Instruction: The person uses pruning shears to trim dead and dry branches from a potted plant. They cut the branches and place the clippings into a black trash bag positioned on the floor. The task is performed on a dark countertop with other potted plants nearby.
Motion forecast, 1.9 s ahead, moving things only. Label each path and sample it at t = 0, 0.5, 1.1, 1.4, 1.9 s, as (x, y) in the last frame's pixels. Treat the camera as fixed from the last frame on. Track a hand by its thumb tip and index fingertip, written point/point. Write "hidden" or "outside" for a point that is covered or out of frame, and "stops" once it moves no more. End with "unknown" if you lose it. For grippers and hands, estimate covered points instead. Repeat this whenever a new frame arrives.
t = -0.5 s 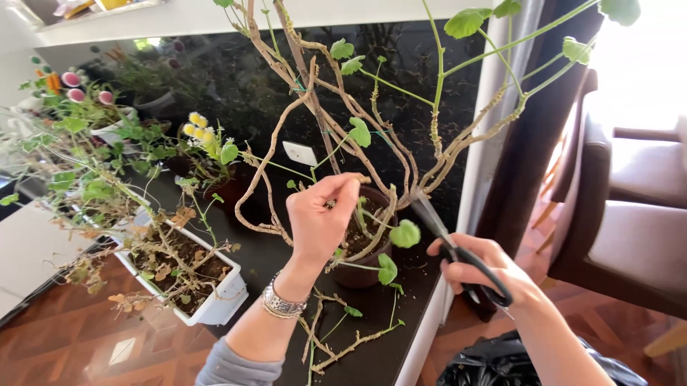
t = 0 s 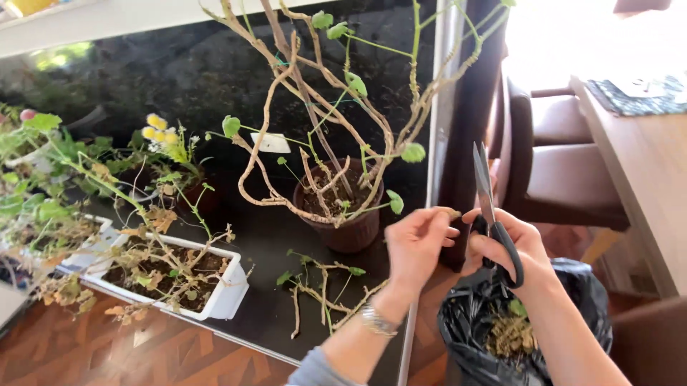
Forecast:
black-handled scissors: (492, 221) (591, 294) (468, 287) (345, 278) (274, 297)
left hand: (446, 215)/(453, 210) (528, 279)/(528, 282) (451, 285)/(471, 284) (356, 288)/(353, 291) (278, 309)/(277, 316)
right hand: (465, 240)/(463, 224) (567, 288)/(572, 283) (468, 315)/(460, 278) (351, 301)/(354, 276) (280, 316)/(289, 317)

